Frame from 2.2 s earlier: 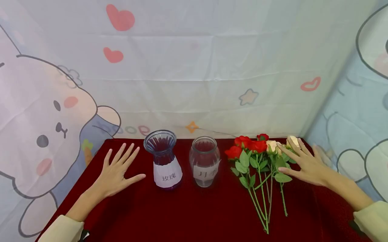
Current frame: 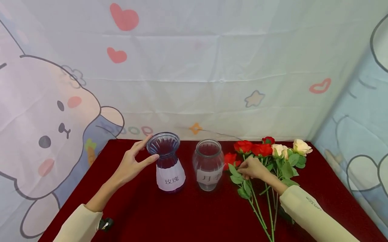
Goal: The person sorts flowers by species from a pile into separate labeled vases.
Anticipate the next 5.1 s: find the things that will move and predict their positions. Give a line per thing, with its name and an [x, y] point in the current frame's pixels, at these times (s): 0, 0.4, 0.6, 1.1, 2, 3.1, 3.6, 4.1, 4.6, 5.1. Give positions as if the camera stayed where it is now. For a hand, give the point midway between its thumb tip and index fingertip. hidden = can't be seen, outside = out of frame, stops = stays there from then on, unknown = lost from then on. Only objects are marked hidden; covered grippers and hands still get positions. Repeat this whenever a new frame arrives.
large red rose: [244, 183] [243, 183] [243, 182] [243, 171] [249, 151] [297, 113] [285, 108] [272, 102] [241, 102] [223, 106]
right hand: [234, 169] [230, 170] [230, 169] [238, 154] [253, 136] [302, 108] unknown

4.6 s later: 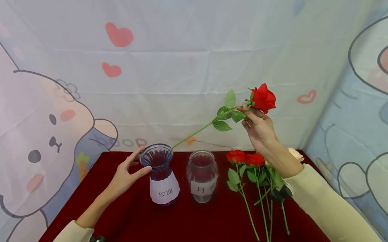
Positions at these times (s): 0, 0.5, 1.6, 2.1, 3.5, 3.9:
large red rose: [232, 112] [214, 116] [189, 133] [176, 138] [147, 152] [146, 152]
right hand: [239, 106] [222, 110] [190, 125] [176, 131] [158, 145] [181, 140]

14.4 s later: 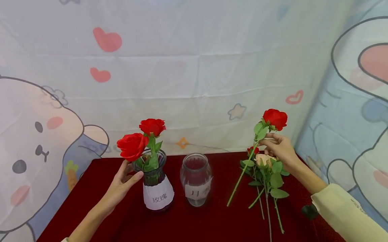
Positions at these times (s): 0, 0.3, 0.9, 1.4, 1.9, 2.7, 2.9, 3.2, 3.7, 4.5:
large red rose: [255, 147] [260, 141] [277, 127] [285, 120] [275, 119] [247, 123] [246, 123] [241, 124] [227, 125] [204, 120]
right hand: [256, 136] [259, 133] [273, 123] [280, 119] [270, 119] [243, 122] [241, 123] [236, 124] [224, 125] [202, 120]

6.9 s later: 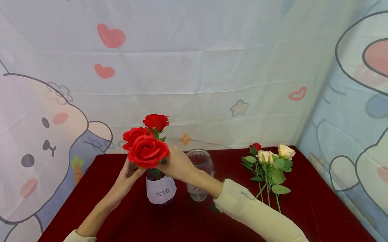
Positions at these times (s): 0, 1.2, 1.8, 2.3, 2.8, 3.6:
small red rosebud: [257, 165] [257, 165] [255, 161] [249, 155] [255, 133] [259, 110]
right hand: [156, 160] [247, 158] [251, 166] [248, 162] [251, 141] [255, 118]

